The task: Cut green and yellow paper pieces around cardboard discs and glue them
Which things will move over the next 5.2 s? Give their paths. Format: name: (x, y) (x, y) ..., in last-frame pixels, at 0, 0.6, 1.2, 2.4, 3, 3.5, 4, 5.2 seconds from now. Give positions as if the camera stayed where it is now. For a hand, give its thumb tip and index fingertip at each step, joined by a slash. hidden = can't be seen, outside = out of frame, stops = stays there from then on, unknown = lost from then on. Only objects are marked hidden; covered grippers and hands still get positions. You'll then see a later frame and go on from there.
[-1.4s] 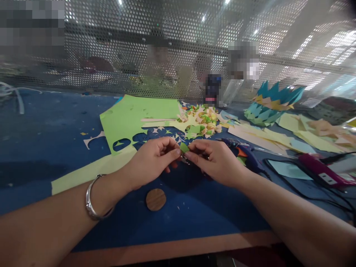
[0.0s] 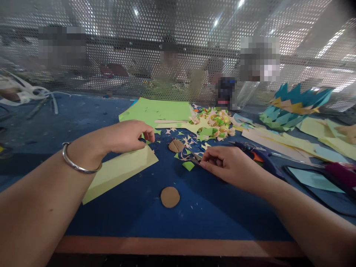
yellow paper sheet strip: (120, 171) (120, 171) (120, 171) (127, 164) (134, 158) (143, 160) (144, 164) (145, 167)
small scissors (thread snips): (200, 159) (203, 162) (214, 153) (212, 128) (191, 142) (194, 144) stops
left hand: (146, 145)/(153, 144) (139, 132)/(145, 120) (140, 132)/(138, 116) (164, 144)/(166, 141) (172, 139)/(173, 139) (175, 143)/(174, 143) (178, 143)/(175, 144) (179, 142)/(178, 143)
right hand: (202, 165)/(207, 168) (210, 170)/(212, 172) (214, 155)/(218, 160) (210, 136)/(213, 134) (184, 147)/(189, 146) (187, 148)/(194, 154) (188, 147)/(196, 156) (190, 146)/(200, 157)

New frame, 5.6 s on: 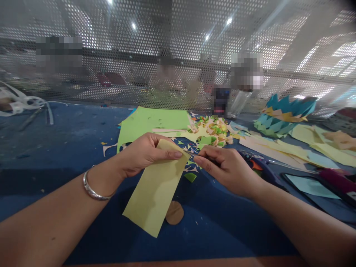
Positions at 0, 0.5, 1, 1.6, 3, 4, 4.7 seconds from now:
yellow paper sheet strip: (156, 189) (159, 193) (159, 196) (160, 199) (166, 199) (166, 202) (170, 202)
left hand: (186, 155)/(182, 157) (189, 156)/(184, 160) (190, 159)/(183, 164) (191, 160)/(185, 165) (191, 160)/(191, 166) (193, 164)/(191, 168) (188, 164)/(189, 169)

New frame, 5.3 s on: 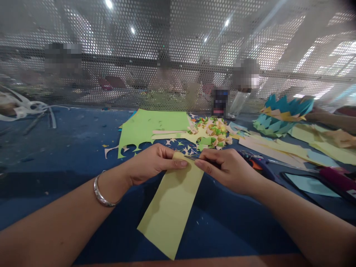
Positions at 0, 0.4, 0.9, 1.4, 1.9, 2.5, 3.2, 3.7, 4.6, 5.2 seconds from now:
yellow paper sheet strip: (172, 205) (173, 209) (174, 212) (172, 215) (172, 215) (173, 216) (172, 216) (167, 219) (162, 213) (151, 205)
small scissors (thread snips): (196, 158) (195, 159) (195, 160) (195, 163) (195, 164) (196, 164) (197, 163) (196, 166) (197, 166) (205, 156)
left hand: (190, 166)/(191, 171) (193, 169)/(193, 173) (193, 171)/(194, 174) (192, 172)/(192, 177) (194, 175)/(192, 180) (193, 172)/(191, 181) (193, 168)/(183, 180) (192, 179)/(171, 179) (193, 177)/(182, 185) (185, 173)/(172, 185)
right hand: (196, 163)/(206, 173) (196, 164)/(206, 174) (194, 165)/(206, 175) (194, 167)/(205, 176) (194, 168)/(206, 176) (195, 167)/(206, 175) (195, 167)/(207, 174) (194, 170)/(204, 176) (193, 169)/(205, 177) (193, 161)/(205, 165)

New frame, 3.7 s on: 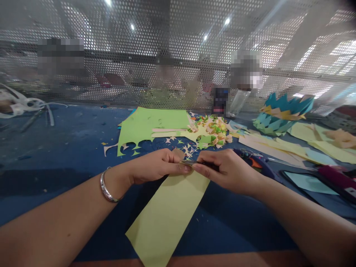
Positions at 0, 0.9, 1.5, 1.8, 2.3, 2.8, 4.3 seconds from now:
yellow paper sheet strip: (167, 216) (162, 210) (151, 203) (152, 212) (144, 203) (128, 171) (128, 171)
small scissors (thread snips): (196, 163) (197, 164) (205, 153) (204, 160) (204, 161) (206, 152) hidden
tiny yellow paper sliver: hidden hidden hidden hidden hidden (194, 151) (191, 161)
left hand: (192, 176)/(171, 176) (193, 174)/(182, 183) (185, 171)/(172, 182) (190, 185)/(171, 189) (182, 180)/(166, 188) (195, 154)/(192, 151) (194, 152)/(181, 135)
right hand: (194, 167)/(204, 174) (194, 166)/(205, 174) (194, 159)/(205, 163) (189, 170)/(189, 165) (193, 169)/(197, 169) (193, 160)/(198, 162) (198, 165)/(190, 161)

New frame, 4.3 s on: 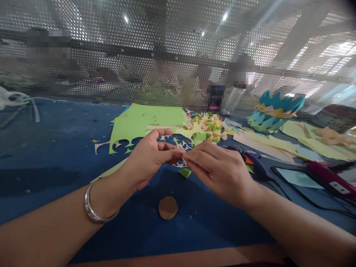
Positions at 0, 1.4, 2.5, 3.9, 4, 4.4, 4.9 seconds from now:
small scissors (thread snips): hidden hidden hidden (209, 173) (209, 174) (204, 167) (204, 167)
tiny yellow paper sliver: (184, 159) (184, 159) (187, 159) (187, 160) (186, 160) (179, 148) (177, 146)
left hand: (187, 150)/(175, 132) (191, 162)/(184, 138) (192, 163)/(188, 143) (193, 167)/(192, 149) (192, 166)/(191, 148) (184, 155)/(180, 142) (181, 151)/(178, 147)
right hand: (191, 163)/(184, 159) (185, 162)/(187, 160) (186, 160)/(190, 150) (186, 159)/(190, 159) (186, 159)/(189, 160) (196, 151)/(198, 151) (197, 164)/(202, 167)

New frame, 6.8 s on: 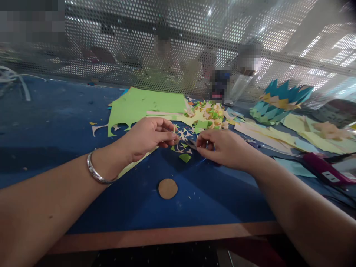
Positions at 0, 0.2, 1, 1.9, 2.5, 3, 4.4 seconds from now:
tiny yellow paper sliver: (175, 128) (174, 127) (175, 129) (183, 145) (182, 149) (180, 149) (180, 146)
left hand: (182, 136)/(178, 132) (179, 135)/(177, 131) (179, 135)/(178, 131) (188, 132)/(185, 143) (190, 141)/(184, 150) (190, 141)/(185, 151) (188, 140)/(181, 146)
right hand: (202, 149)/(201, 150) (202, 156)/(198, 155) (204, 154)/(203, 157) (199, 142)/(196, 145) stops

